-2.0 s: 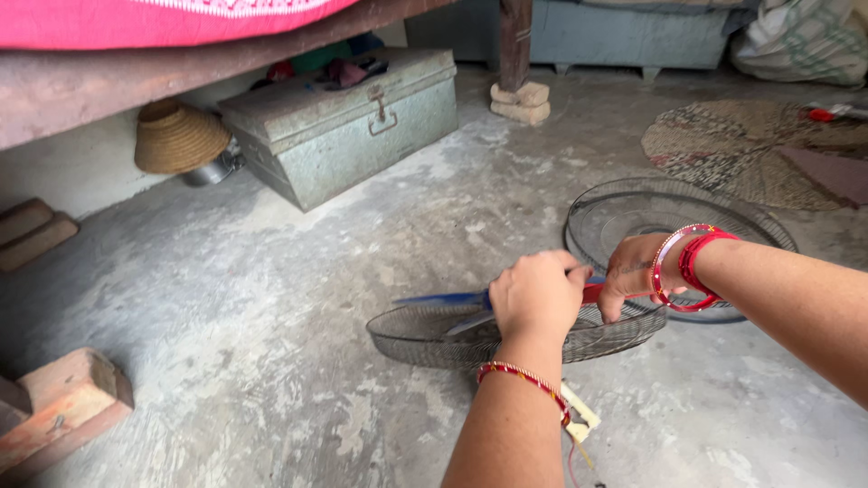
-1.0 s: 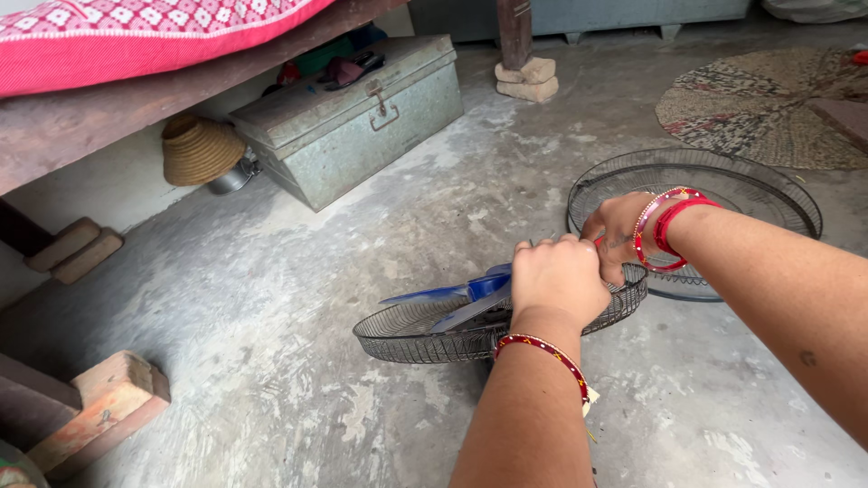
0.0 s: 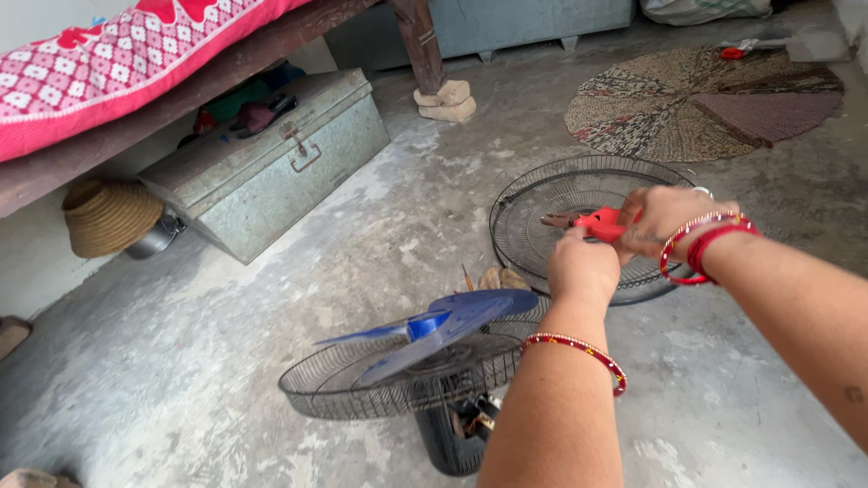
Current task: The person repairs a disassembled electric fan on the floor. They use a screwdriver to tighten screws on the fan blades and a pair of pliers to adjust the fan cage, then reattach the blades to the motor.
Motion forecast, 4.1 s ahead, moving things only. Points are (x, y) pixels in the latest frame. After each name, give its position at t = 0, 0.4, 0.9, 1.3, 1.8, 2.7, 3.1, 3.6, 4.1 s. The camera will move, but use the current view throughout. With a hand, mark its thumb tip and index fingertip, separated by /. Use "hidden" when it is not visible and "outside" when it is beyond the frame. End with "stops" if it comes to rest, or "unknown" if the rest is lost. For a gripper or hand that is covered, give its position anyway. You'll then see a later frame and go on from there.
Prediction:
red-handled pliers: (591, 222) (626, 246) (633, 285) (627, 298) (619, 297) stops
orange screwdriver with dark handle: (468, 279) (468, 279) (468, 279) (468, 279) (468, 279) (468, 279) (468, 279) (468, 279) (475, 326)
table fan with blue blades and rear cage: (437, 359) (437, 359) (437, 359) (437, 359) (437, 359) (366, 430) (350, 473) outside outside
left hand: (610, 246)/(589, 226) (651, 270)/(633, 276) (651, 322)/(637, 307) (635, 340)/(618, 319) (570, 352)/(558, 347) (468, 369)/(454, 364) (464, 397)/(451, 375) (491, 375)/(482, 354) (499, 373)/(490, 342)
right hand: (616, 259)/(627, 223) (642, 280)/(659, 251) (652, 336)/(663, 298) (636, 350)/(653, 320) (585, 397)/(567, 373) (481, 361)/(492, 331) (487, 382)/(496, 360) (506, 378)/(506, 362) (508, 396)/(495, 357)

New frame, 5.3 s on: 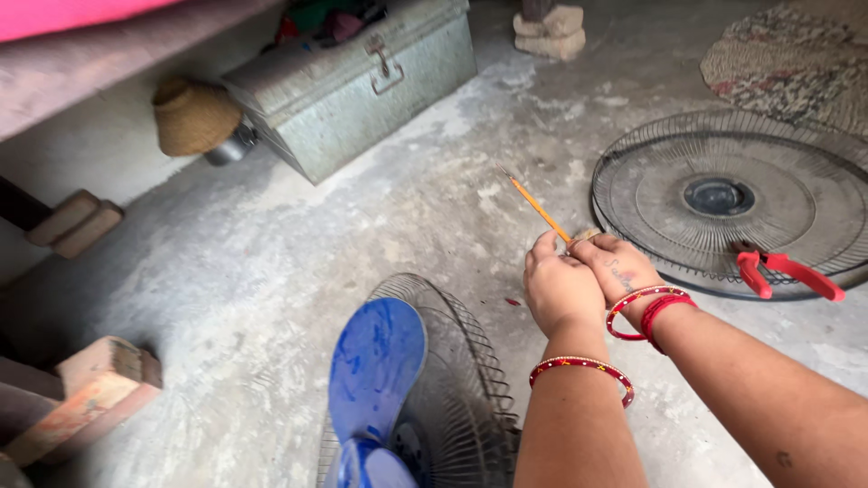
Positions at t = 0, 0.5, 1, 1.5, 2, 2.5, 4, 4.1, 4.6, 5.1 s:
orange screwdriver with dark handle: (553, 225) (493, 191) (492, 223) (552, 183) (594, 185) (626, 187) (634, 192) (638, 194) (543, 171) (532, 170)
table fan with blue blades and rear cage: (407, 427) (407, 427) (403, 426) (473, 370) (495, 321) (485, 308) (478, 296) (492, 298) (477, 310) (480, 310)
left hand: (566, 256)/(552, 236) (533, 226)/(524, 212) (470, 211)/(459, 210) (512, 253)/(483, 261) (542, 318)/(502, 264) (477, 382)/(474, 349) (461, 372)/(444, 348) (485, 354)/(473, 332) (494, 271)/(507, 234) (445, 334)/(465, 296)
right hand: (577, 243)/(571, 251) (539, 226)/(535, 257) (490, 277)/(510, 267) (525, 234)/(543, 237) (576, 221)/(574, 232) (593, 210)/(589, 222) (627, 223)/(618, 226) (627, 217)/(621, 222) (568, 206)/(578, 202) (552, 209)/(569, 204)

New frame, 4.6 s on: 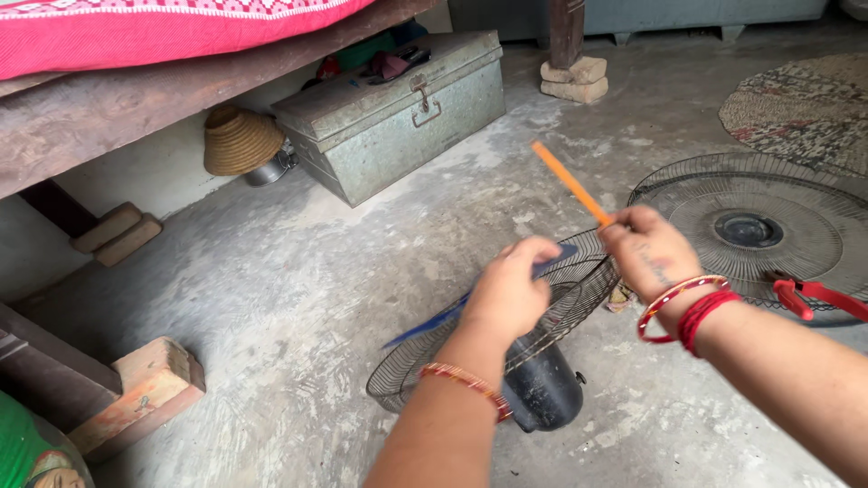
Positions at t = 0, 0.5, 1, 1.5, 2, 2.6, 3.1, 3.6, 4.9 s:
orange screwdriver with dark handle: (585, 198) (577, 196) (606, 217) (554, 240) (586, 245) (607, 198) (619, 183) (650, 167) (659, 186)
table fan with blue blades and rear cage: (522, 319) (517, 322) (535, 313) (522, 314) (541, 299) (555, 293) (538, 303) (533, 303) (524, 264)
left hand: (538, 284)/(550, 251) (490, 341)/(505, 308) (546, 289)/(560, 278) (466, 301)/(463, 290) (501, 272)/(496, 262) (521, 281)/(515, 269) (533, 271)/(533, 256) (542, 257)/(533, 250) (521, 220)/(512, 221)
right hand: (606, 229)/(611, 227) (592, 230)/(604, 228) (633, 229)/(640, 217) (584, 254)/(593, 235) (624, 257)/(628, 245) (658, 197)/(661, 198) (683, 146)/(692, 151) (740, 115)/(740, 119) (726, 142)/(729, 141)

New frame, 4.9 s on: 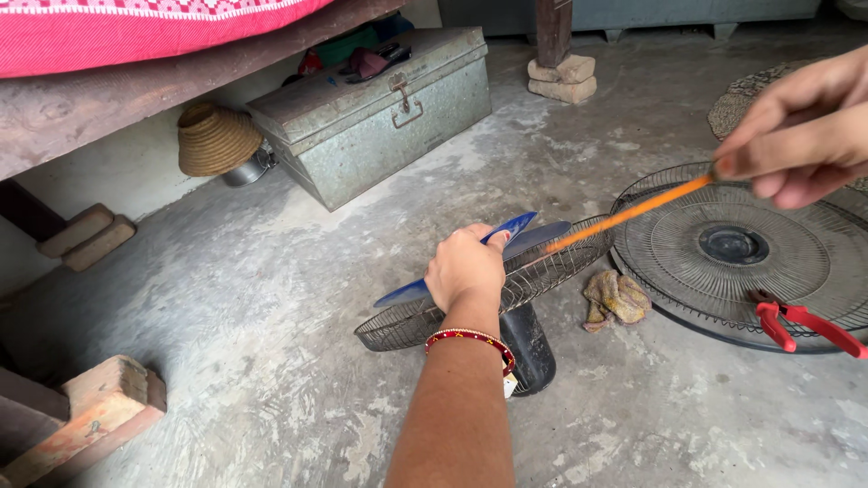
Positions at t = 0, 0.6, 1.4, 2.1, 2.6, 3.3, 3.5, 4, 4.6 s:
orange screwdriver with dark handle: (648, 205) (536, 254) (529, 255) (528, 259) (530, 257) (530, 256) (532, 256) (527, 260) hidden
table fan with blue blades and rear cage: (505, 282) (493, 290) (489, 293) stops
right hand: (720, 161)/(724, 160) (549, 247)/(558, 234) (544, 250)/(557, 240) (549, 252)/(560, 239) (550, 253)/(559, 241) (547, 250)/(558, 241) (548, 251)/(559, 241) (542, 258)/(548, 244) (534, 253)/(546, 244)

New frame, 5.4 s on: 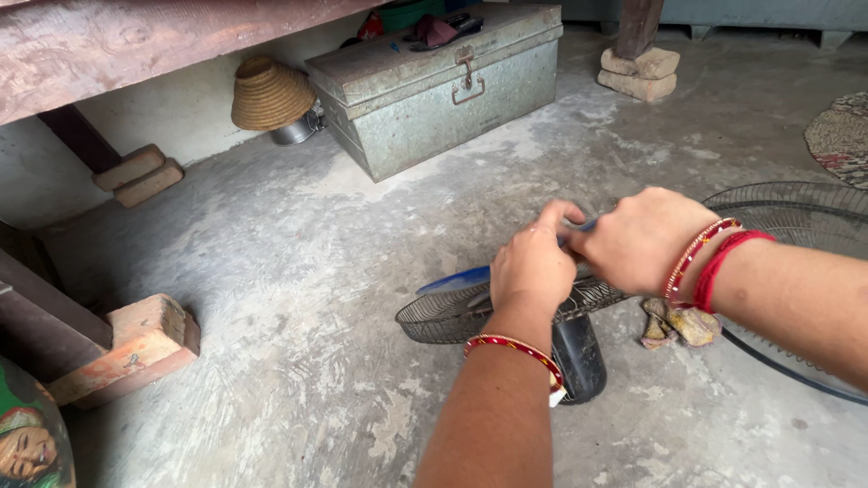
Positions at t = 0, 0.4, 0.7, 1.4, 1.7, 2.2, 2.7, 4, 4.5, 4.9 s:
orange screwdriver with dark handle: hidden hidden hidden (592, 251) (590, 251) (598, 255) (600, 253) (612, 253) (602, 257) (600, 251)
left hand: (565, 247)/(577, 219) (573, 257)/(589, 238) (597, 250)/(580, 233) (558, 255)/(600, 228) (555, 256)/(594, 233) (559, 255)/(598, 234) (558, 256)/(599, 236) (588, 252)/(619, 224) (590, 260)/(606, 250) (608, 261)/(609, 246)
right hand: (601, 261)/(604, 252) (592, 214)/(613, 198) (566, 208)/(591, 197) (602, 247)/(655, 253) (599, 248)/(647, 249) (618, 253)/(632, 244) (620, 248)/(634, 240) (650, 258)/(652, 257) (638, 260)/(644, 254) (622, 265)/(639, 261)

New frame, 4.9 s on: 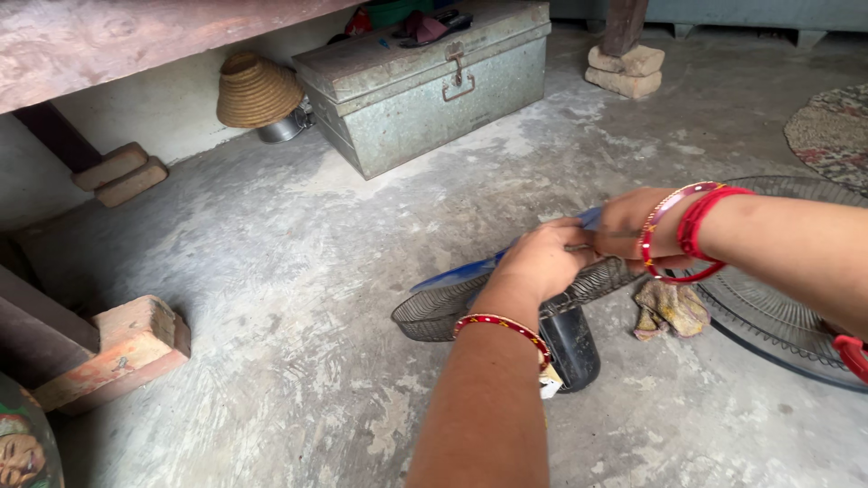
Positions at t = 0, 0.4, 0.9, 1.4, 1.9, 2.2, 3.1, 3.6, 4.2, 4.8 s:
table fan with blue blades and rear cage: (538, 287) (535, 284) (530, 284) (532, 279) (534, 281) (534, 277) (527, 282) (523, 278) stops
left hand: (593, 256)/(594, 242) (594, 252)/(600, 239) (554, 260)/(601, 214) (556, 256)/(601, 220) (586, 245)/(599, 232) (591, 242)/(594, 232) (559, 246)/(577, 199) (557, 244)/(585, 227) (574, 239)/(585, 224) (556, 237)/(585, 217)
right hand: (606, 260)/(623, 256) (599, 242)/(627, 266) (594, 246)/(621, 242) (627, 245)/(623, 238) (591, 240)/(622, 242) (603, 231)/(624, 251) (602, 250)/(631, 243) (610, 243)/(611, 236) (586, 227)/(592, 237) (585, 245)/(619, 239)

